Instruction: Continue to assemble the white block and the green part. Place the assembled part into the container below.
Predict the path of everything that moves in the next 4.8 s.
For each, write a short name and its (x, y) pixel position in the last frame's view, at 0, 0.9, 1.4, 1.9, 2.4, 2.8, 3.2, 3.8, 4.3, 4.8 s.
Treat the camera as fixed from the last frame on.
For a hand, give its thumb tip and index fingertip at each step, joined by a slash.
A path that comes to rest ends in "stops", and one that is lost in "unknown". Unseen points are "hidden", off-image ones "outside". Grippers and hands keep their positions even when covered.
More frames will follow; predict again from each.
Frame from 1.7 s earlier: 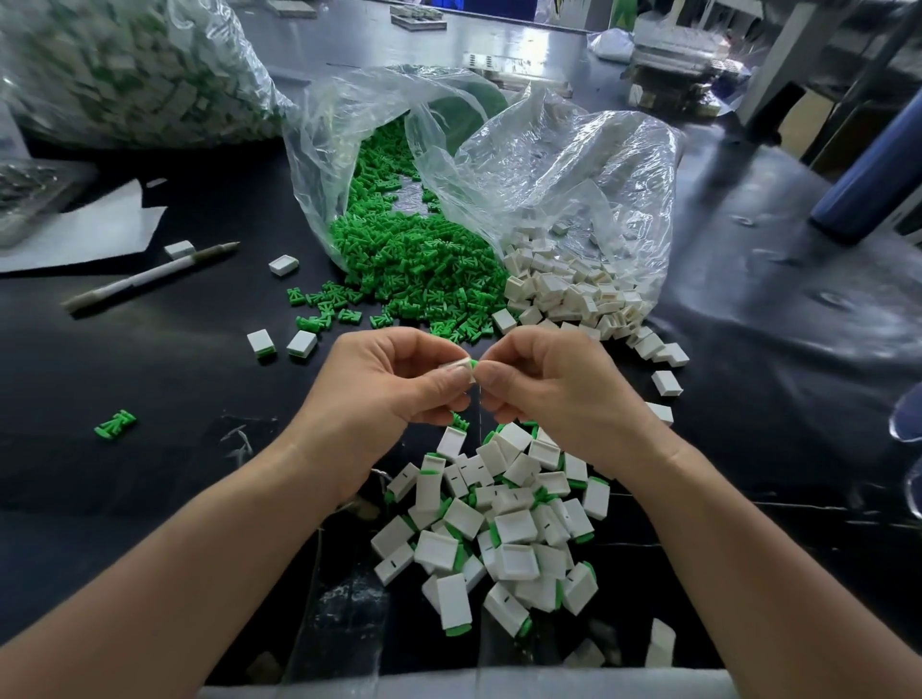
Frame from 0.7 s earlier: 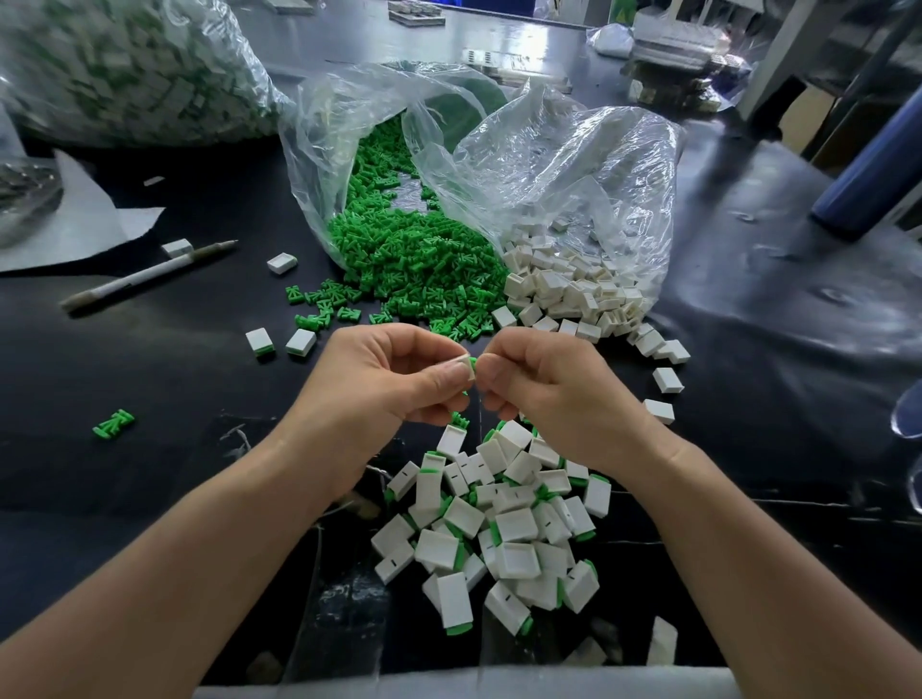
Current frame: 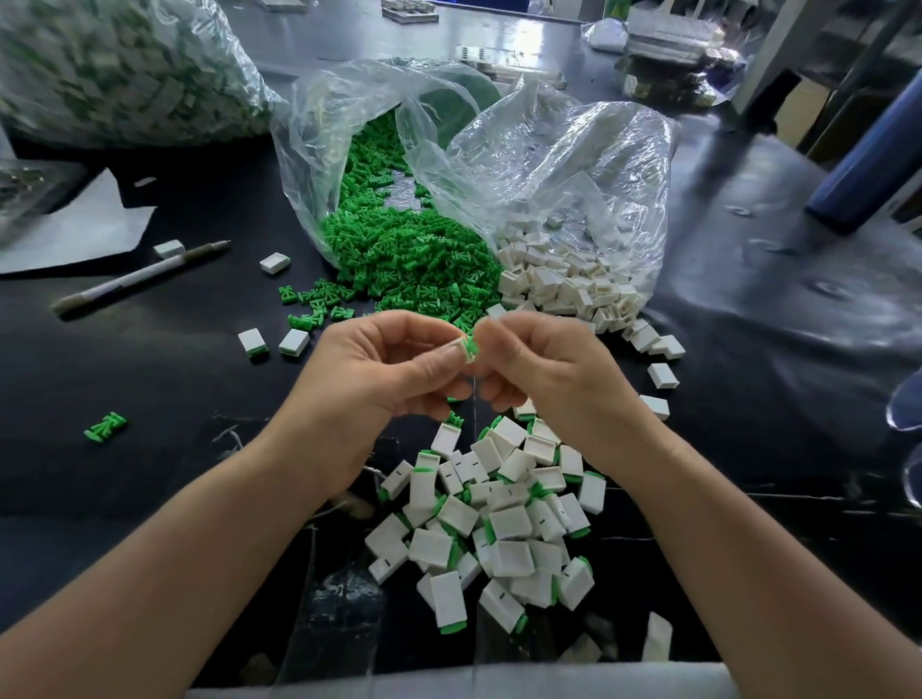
white plastic block: (460, 346) (457, 362) (459, 364) (465, 368) (461, 370) (465, 379) (467, 381) (470, 383) (472, 431) (472, 431)
green plastic clip: (470, 346) (465, 356) (467, 353) (469, 349) (462, 354) (466, 358) (471, 362) (477, 367) hidden hidden
white plastic block: (537, 324) (537, 324) (537, 324) (537, 324) (537, 324) (537, 324) (537, 324) (536, 326) (535, 327) (511, 334)
left hand: (468, 363)/(471, 348) (480, 382)/(493, 367) (480, 381)/(493, 363) (458, 359)/(491, 350) (457, 367)/(484, 354) (465, 373)/(494, 357) (457, 379)/(488, 364) (474, 375)/(488, 371) (437, 337)/(448, 340) (438, 346)/(448, 336)
right hand: (470, 321)/(468, 376) (462, 327)/(432, 393) (454, 331)/(447, 393) (469, 325)/(449, 387) (467, 327)/(439, 402) (456, 336)/(428, 383) (451, 340)/(409, 364) (498, 319)/(509, 357) (537, 332)/(523, 295) (502, 333)/(497, 311)

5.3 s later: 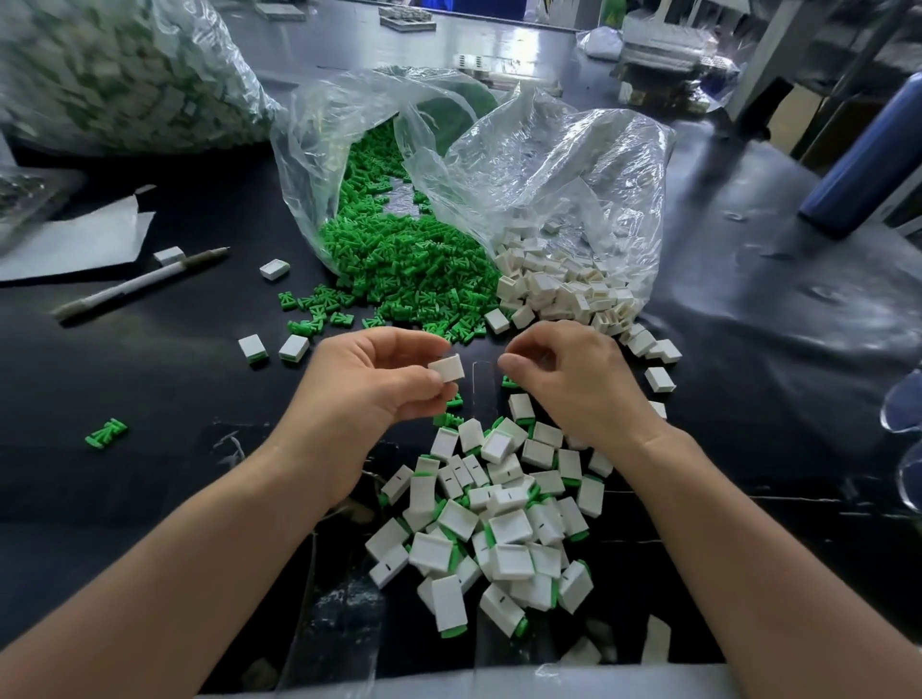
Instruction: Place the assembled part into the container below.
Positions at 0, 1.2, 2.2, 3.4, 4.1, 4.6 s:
white plastic block: (447, 369) (452, 374) (456, 373) (464, 360) (469, 372) (472, 380)
green plastic clip: (509, 380) (465, 368) (466, 370) (477, 356) (471, 360) (468, 363)
left hand: (444, 379)/(456, 353) (468, 381)/(459, 371) (472, 389)/(473, 380) (477, 383)/(486, 357) (481, 374)/(496, 367) (473, 374)/(502, 373)
right hand: (492, 352)/(496, 349) (467, 353)/(456, 359) (465, 360)/(486, 395) (485, 321)/(419, 403) (466, 336)/(418, 418) (463, 326)/(444, 414)

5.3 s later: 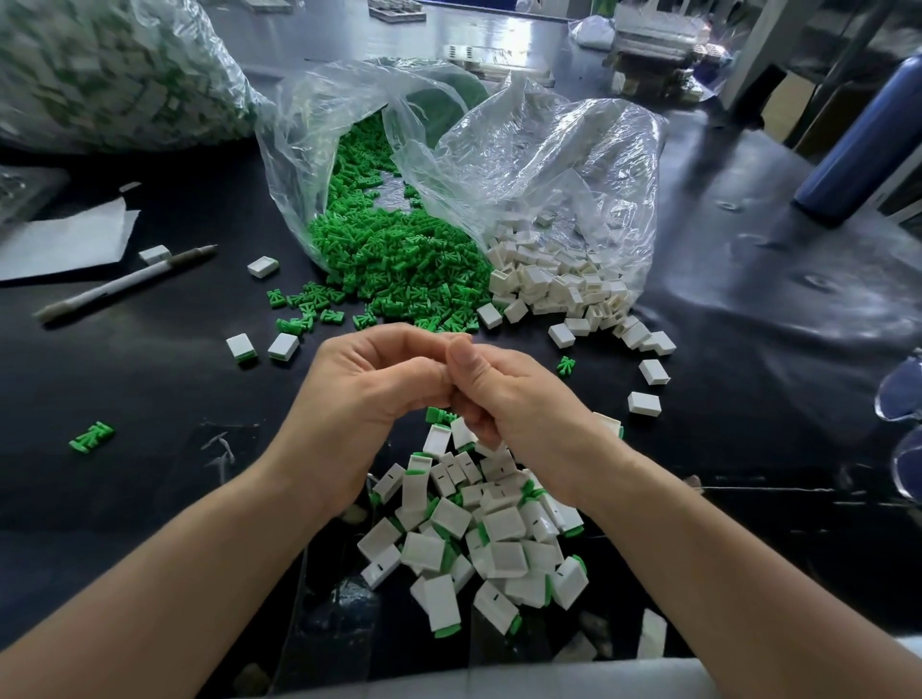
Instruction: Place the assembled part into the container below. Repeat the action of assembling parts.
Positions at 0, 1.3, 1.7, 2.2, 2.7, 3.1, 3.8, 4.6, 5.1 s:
white plastic block: hidden (460, 366) (456, 368) (461, 383) (499, 433) stops
green plastic clip: hidden (463, 349) (459, 362) (456, 371) hidden hidden hidden hidden hidden
white plastic block: (562, 336) (562, 336) (562, 336) (562, 336) (566, 340) (568, 341) (453, 374) (421, 338) (441, 365)
green plastic clip: hidden hidden hidden hidden hidden (447, 394) (447, 394) (453, 396) (474, 339)
left hand: (459, 376)/(488, 371) (458, 367)/(465, 353) (472, 378)/(468, 370) (467, 380)/(471, 371) (506, 408)/(504, 412) (417, 326)/(431, 324) (454, 372)/(459, 360) (419, 342)/(429, 320) (452, 367)/(455, 359)
right hand: (443, 335)/(419, 390) (461, 335)/(457, 343) (457, 357)/(452, 361) (459, 354)/(461, 370) (514, 326)/(507, 324) (563, 335)/(551, 319) (447, 342)/(459, 353) (444, 389)/(415, 382) (472, 346)/(457, 311)

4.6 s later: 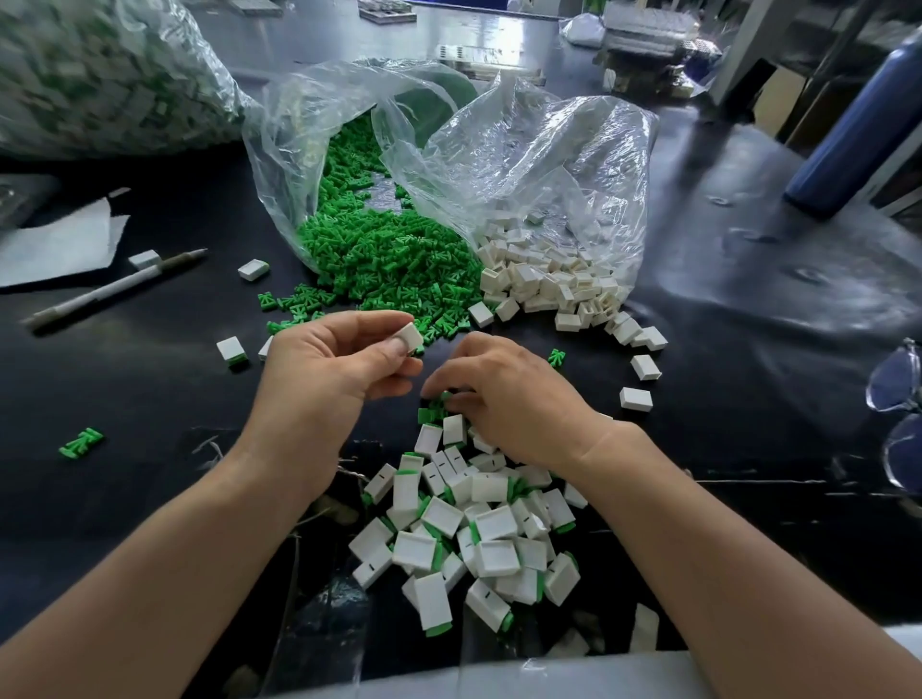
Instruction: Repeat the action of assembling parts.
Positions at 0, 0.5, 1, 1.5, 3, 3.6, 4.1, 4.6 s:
white plastic block: (408, 337) (428, 364) (430, 364) (431, 366) (437, 383) (435, 361) (435, 385) (438, 404)
green plastic clip: (444, 395) (462, 338) (470, 342) (446, 353) (450, 380) (447, 359) (447, 387) (446, 402)
left hand: (408, 342)/(417, 319) (441, 366)/(444, 357) (444, 370)/(441, 364) (444, 369)/(448, 356) (454, 389)/(451, 383) (450, 377)/(448, 367) (447, 398)/(447, 393) (440, 411)/(445, 412)
right hand: (436, 388)/(407, 381) (462, 345)/(445, 310) (451, 347)/(461, 338) (446, 352)/(449, 348) (455, 378)/(457, 378) (451, 360)/(450, 358) (449, 376)/(481, 398) (458, 395)/(468, 406)

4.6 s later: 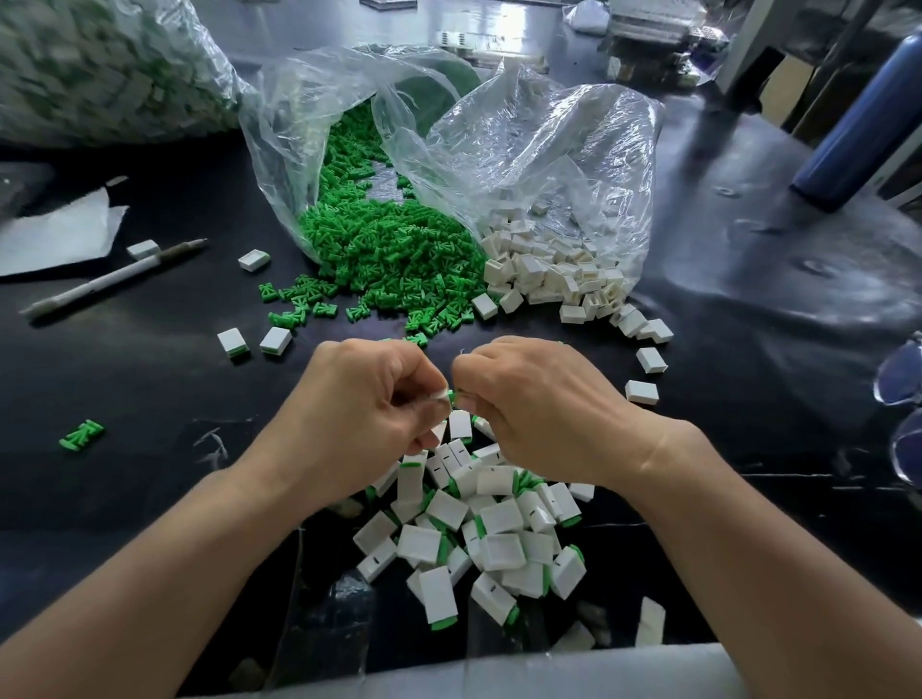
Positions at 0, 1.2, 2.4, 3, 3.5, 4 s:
white plastic block: (442, 396) (441, 351) hidden hidden hidden (445, 372)
left hand: (444, 404)/(449, 405) (456, 374)/(464, 360) (458, 363)/(480, 341) (450, 369)/(476, 365) (440, 370)/(468, 361) (441, 368)/(474, 362)
right hand: (462, 388)/(473, 399) (449, 340)/(471, 376) (438, 322)/(403, 380) (438, 326)/(431, 403) (427, 329)/(397, 377) (434, 317)/(403, 388)

